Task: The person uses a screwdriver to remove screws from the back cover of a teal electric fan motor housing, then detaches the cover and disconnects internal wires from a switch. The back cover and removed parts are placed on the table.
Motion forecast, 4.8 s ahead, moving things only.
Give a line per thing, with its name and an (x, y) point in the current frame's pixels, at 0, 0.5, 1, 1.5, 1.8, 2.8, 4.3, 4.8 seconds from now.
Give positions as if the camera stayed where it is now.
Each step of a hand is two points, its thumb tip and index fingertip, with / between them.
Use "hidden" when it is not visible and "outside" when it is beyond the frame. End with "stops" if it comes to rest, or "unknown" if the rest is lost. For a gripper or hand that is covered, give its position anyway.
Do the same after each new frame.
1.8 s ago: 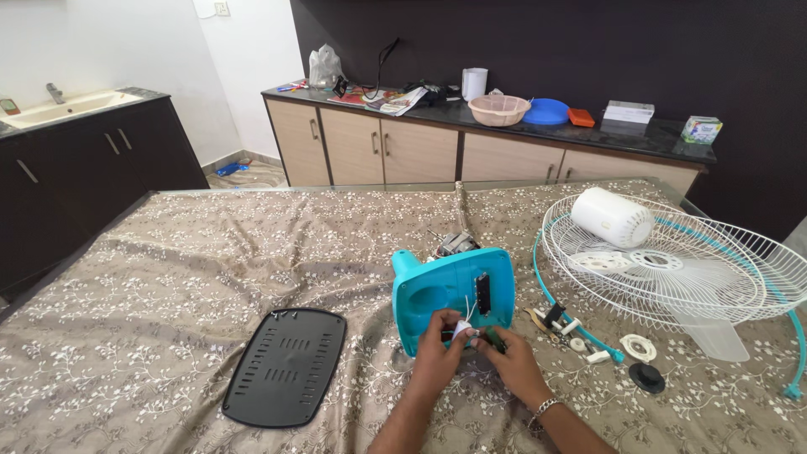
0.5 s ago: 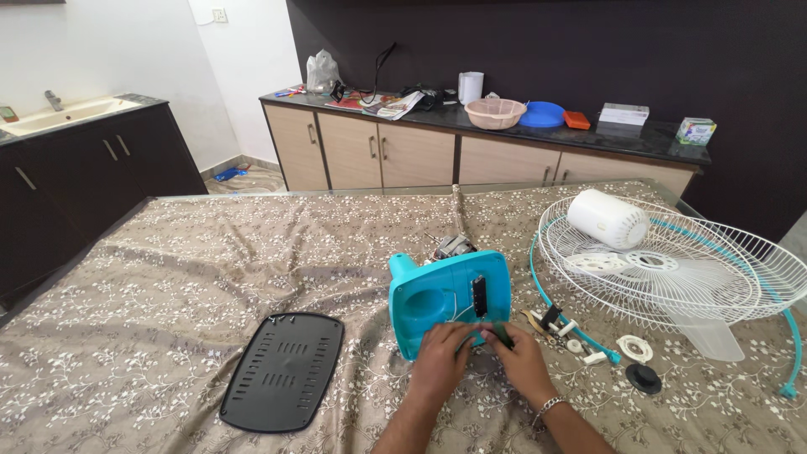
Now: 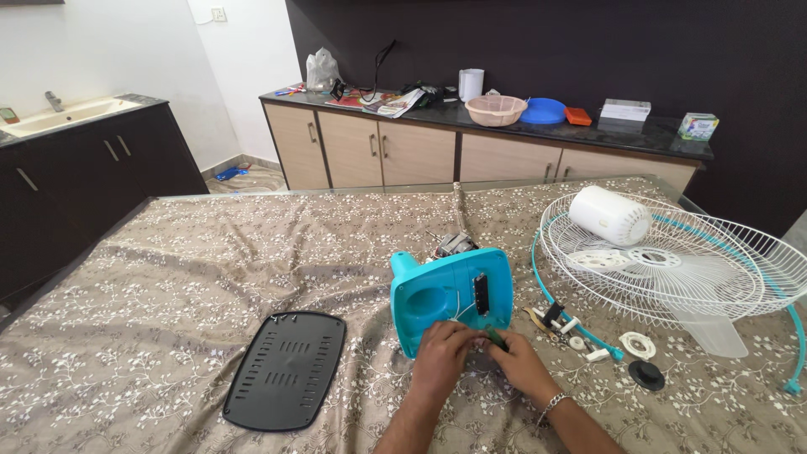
green-handled screwdriver: (494, 338) (502, 333) (500, 332) (491, 338) (487, 342) (480, 362) (511, 326) (500, 330)
left hand: (472, 343)/(477, 334) (399, 309)/(387, 305) (378, 306)/(384, 298) (382, 349)/(345, 332) (409, 352)/(397, 344) (442, 364)/(440, 357) (487, 319)/(468, 287) (482, 315)/(463, 282)
right hand: (483, 346)/(475, 341) (488, 334)/(482, 331) (487, 333)/(484, 331) (481, 340)/(477, 332) (474, 346)/(471, 339) (472, 375)/(459, 364) (510, 319)/(501, 311) (504, 330)/(497, 324)

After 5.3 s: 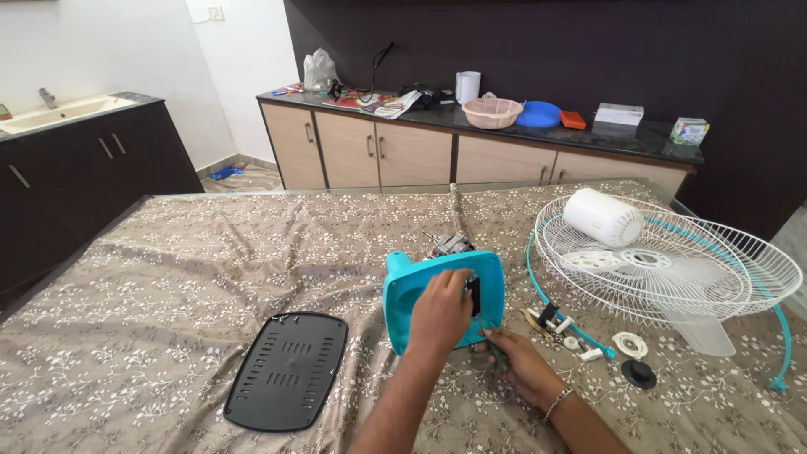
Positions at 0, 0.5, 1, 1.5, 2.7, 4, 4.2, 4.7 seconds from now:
green-handled screwdriver: (493, 348) (499, 352) (489, 349) (486, 348) (485, 331) stops
right hand: (494, 334)/(483, 337) (494, 331)/(478, 337) (488, 334)/(474, 339) (487, 334)/(474, 341) (482, 332)/(492, 335) (487, 331)/(488, 323) (480, 336)/(489, 325) (478, 325)/(486, 328)

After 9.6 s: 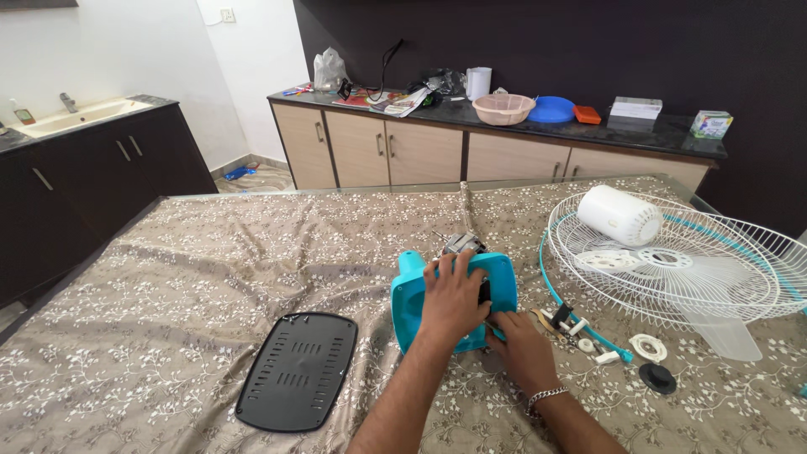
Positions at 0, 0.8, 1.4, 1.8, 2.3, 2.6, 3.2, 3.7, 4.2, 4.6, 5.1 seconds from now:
green-handled screwdriver: (497, 330) (495, 325) (496, 328) (496, 328) (493, 330) (492, 330) (511, 330) (499, 338) (512, 326) stops
left hand: (486, 307)/(482, 275) (485, 305)/(483, 274) (486, 305)/(484, 275) (486, 306)/(483, 275) (484, 307)/(483, 276) (484, 306)/(483, 274) (494, 330)/(495, 308) (458, 351)/(457, 347) (328, 364)/(323, 364) (337, 345)/(331, 346) (457, 295)/(454, 274)
right hand: (485, 336)/(494, 324) (486, 328)/(498, 328) (487, 334)/(496, 325) (485, 329)/(493, 321) (488, 334)/(492, 325) (487, 339)/(486, 328) (501, 320)/(496, 318) (485, 337)/(468, 341) (495, 320)/(497, 332) (504, 319)/(493, 319) (509, 311)/(492, 306)

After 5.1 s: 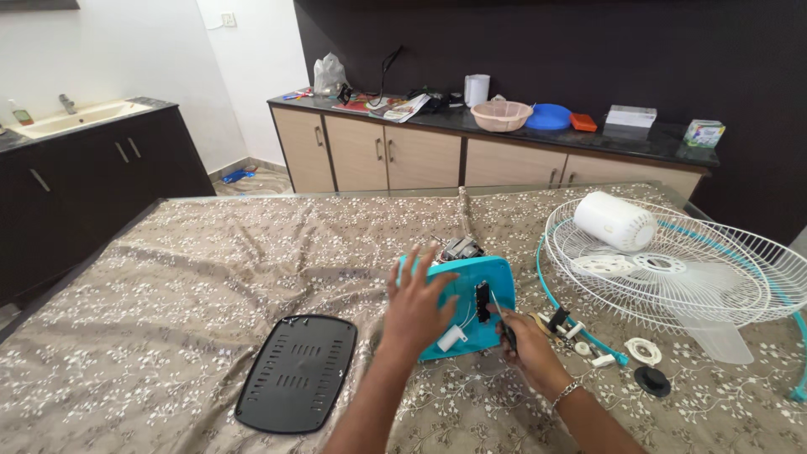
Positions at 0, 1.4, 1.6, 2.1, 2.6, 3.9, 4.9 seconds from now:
green-handled screwdriver: (507, 329) (513, 306) (513, 308) (511, 306) (506, 306) (509, 311) (510, 314)
left hand: (455, 298)/(453, 277) (484, 290)/(481, 279) (484, 290)/(481, 278) (486, 292)/(487, 278) (479, 286)/(480, 281) stops
right hand: (507, 315)/(490, 309) (499, 304)/(508, 296) (500, 306)/(508, 299) (497, 304)/(506, 298) (489, 306)/(497, 291) (506, 318)/(505, 306) (503, 316)/(504, 312)

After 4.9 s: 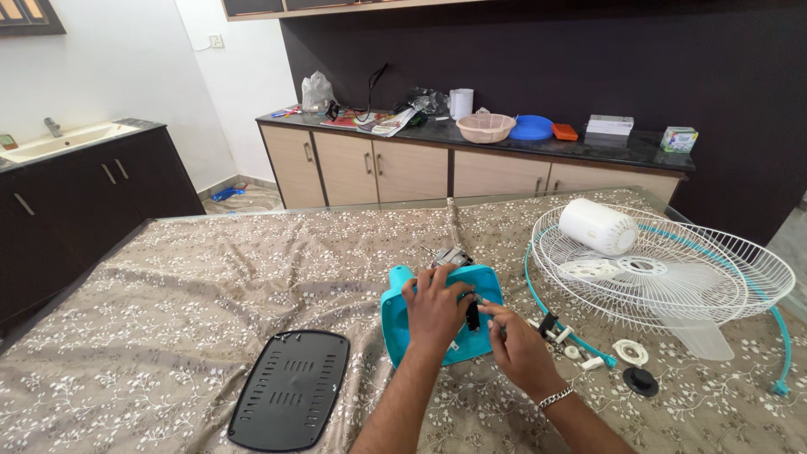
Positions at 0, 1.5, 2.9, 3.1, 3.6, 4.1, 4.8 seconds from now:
right hand: (491, 325)/(492, 321) (486, 323)/(494, 321) (484, 331)/(483, 312) (489, 332)/(475, 317) (486, 330)/(479, 315) (488, 326)/(480, 311) (489, 325)/(495, 308)

